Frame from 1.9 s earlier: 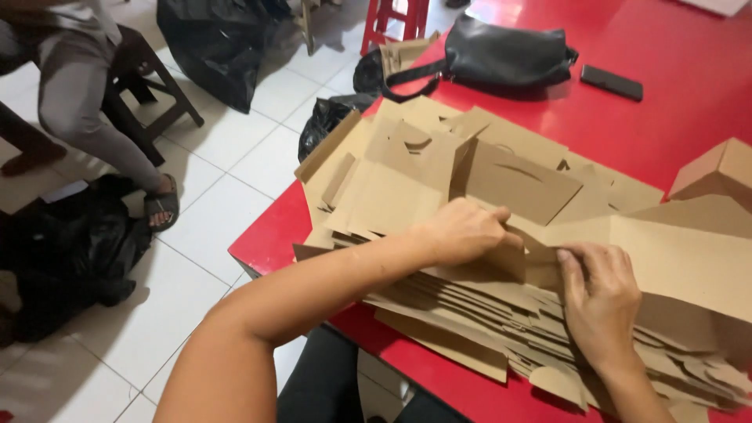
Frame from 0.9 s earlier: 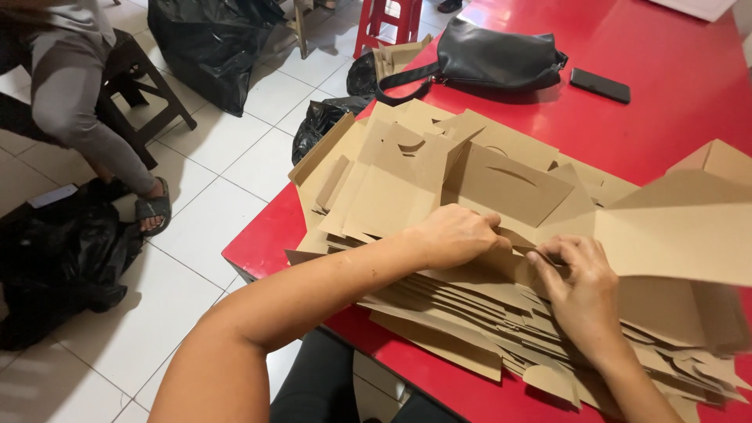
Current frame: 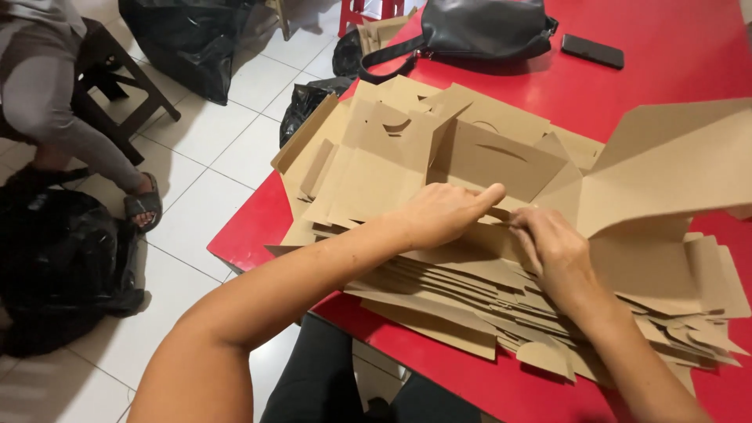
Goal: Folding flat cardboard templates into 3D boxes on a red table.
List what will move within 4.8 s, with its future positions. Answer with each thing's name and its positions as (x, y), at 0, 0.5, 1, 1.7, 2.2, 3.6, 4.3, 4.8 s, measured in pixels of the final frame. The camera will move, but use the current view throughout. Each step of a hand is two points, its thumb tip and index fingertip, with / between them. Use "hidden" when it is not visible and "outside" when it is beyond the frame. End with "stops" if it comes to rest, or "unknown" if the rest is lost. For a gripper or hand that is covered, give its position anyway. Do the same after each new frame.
left hand: (468, 209)/(486, 203) (482, 218)/(482, 216) (469, 218)/(476, 224) (480, 218)/(482, 224) (475, 217)/(466, 222) (480, 213)/(473, 220) (472, 205)/(471, 213) (476, 218)/(479, 219)
right hand: (513, 230)/(514, 223) (512, 245)/(505, 235) (531, 248)/(513, 233) (520, 232)/(513, 229) (520, 234)/(519, 228) (518, 232)/(515, 230) (541, 227)/(528, 212) (518, 228)/(517, 223)

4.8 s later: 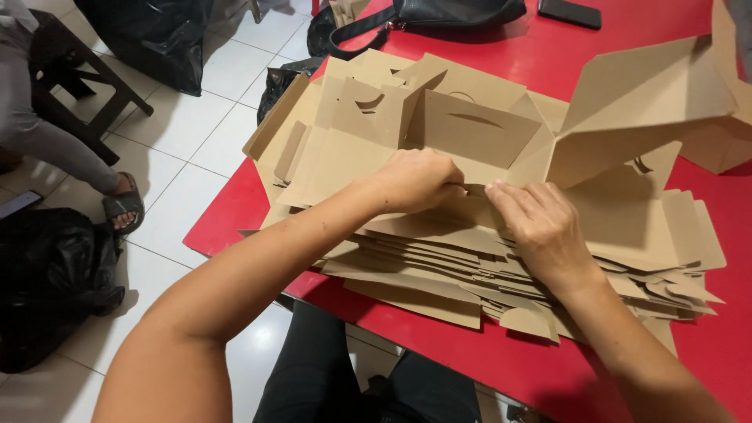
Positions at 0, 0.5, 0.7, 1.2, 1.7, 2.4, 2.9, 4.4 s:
partly folded brown cardboard box: (508, 159) (514, 160) (531, 165) (481, 163) (440, 165) (481, 112) (584, 29) (442, 156)
left hand: (454, 191)/(458, 192) (434, 180)/(445, 191) (426, 163)/(444, 180) (418, 107)/(441, 118) (459, 131)/(435, 139) (491, 172)/(487, 154) (581, 53)/(611, 50) (447, 193)/(450, 198)
right hand: (494, 198)/(494, 192) (704, 219)/(704, 247) outside (543, 157)/(541, 122) (466, 201)/(484, 203) (501, 223)/(498, 193) (546, 229)/(560, 193) (503, 198)/(515, 196)

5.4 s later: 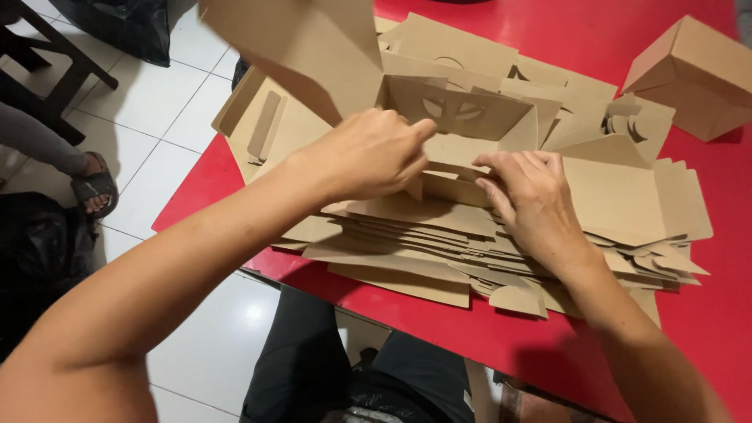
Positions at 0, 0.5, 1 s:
left hand: (422, 155)/(414, 145) (385, 172)/(388, 168) (391, 145)/(381, 148)
right hand: (478, 182)/(479, 165) (462, 186)/(451, 176) (455, 180)/(458, 179)

